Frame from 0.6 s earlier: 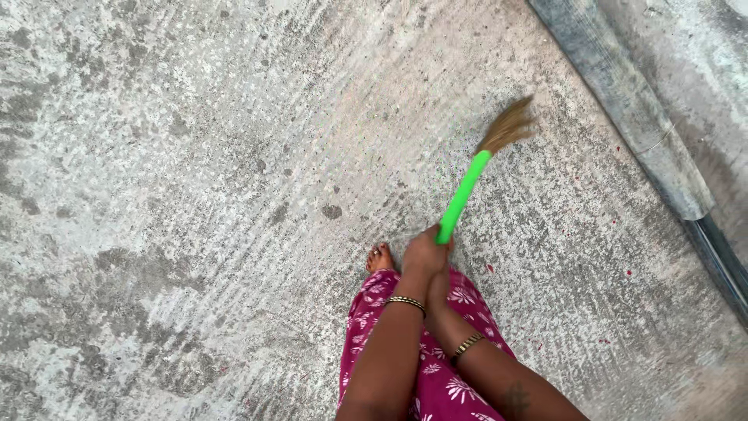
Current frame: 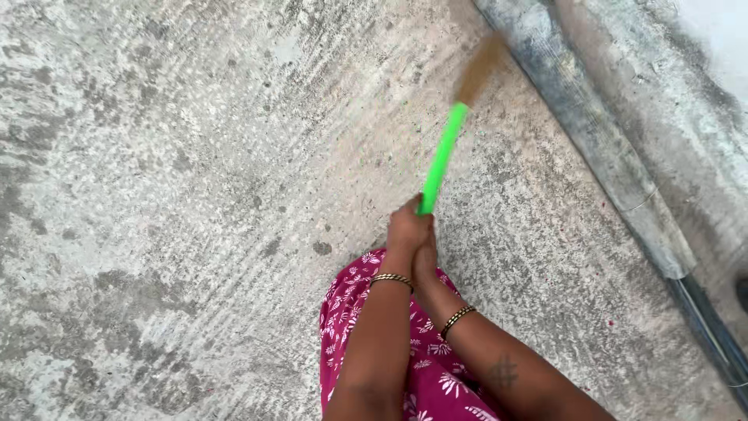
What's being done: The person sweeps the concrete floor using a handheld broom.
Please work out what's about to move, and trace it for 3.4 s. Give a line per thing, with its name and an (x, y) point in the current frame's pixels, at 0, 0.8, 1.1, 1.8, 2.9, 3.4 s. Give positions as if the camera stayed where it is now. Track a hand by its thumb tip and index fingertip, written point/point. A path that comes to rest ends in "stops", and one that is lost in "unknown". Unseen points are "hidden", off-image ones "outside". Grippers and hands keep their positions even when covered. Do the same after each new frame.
grass broom with green handle: (452, 126) (306, 219) (247, 127) (240, 175) (198, 249) (168, 302)
left hand: (427, 219)/(417, 196) (371, 192)/(380, 194) (326, 162)/(316, 161) (332, 195)/(326, 199) (276, 226)/(275, 228) (245, 272)/(247, 272)
right hand: (424, 221)/(406, 215) (364, 211)/(382, 224) (331, 192)/(331, 169) (340, 226)/(339, 204) (258, 250)/(268, 228) (240, 296)/(231, 273)

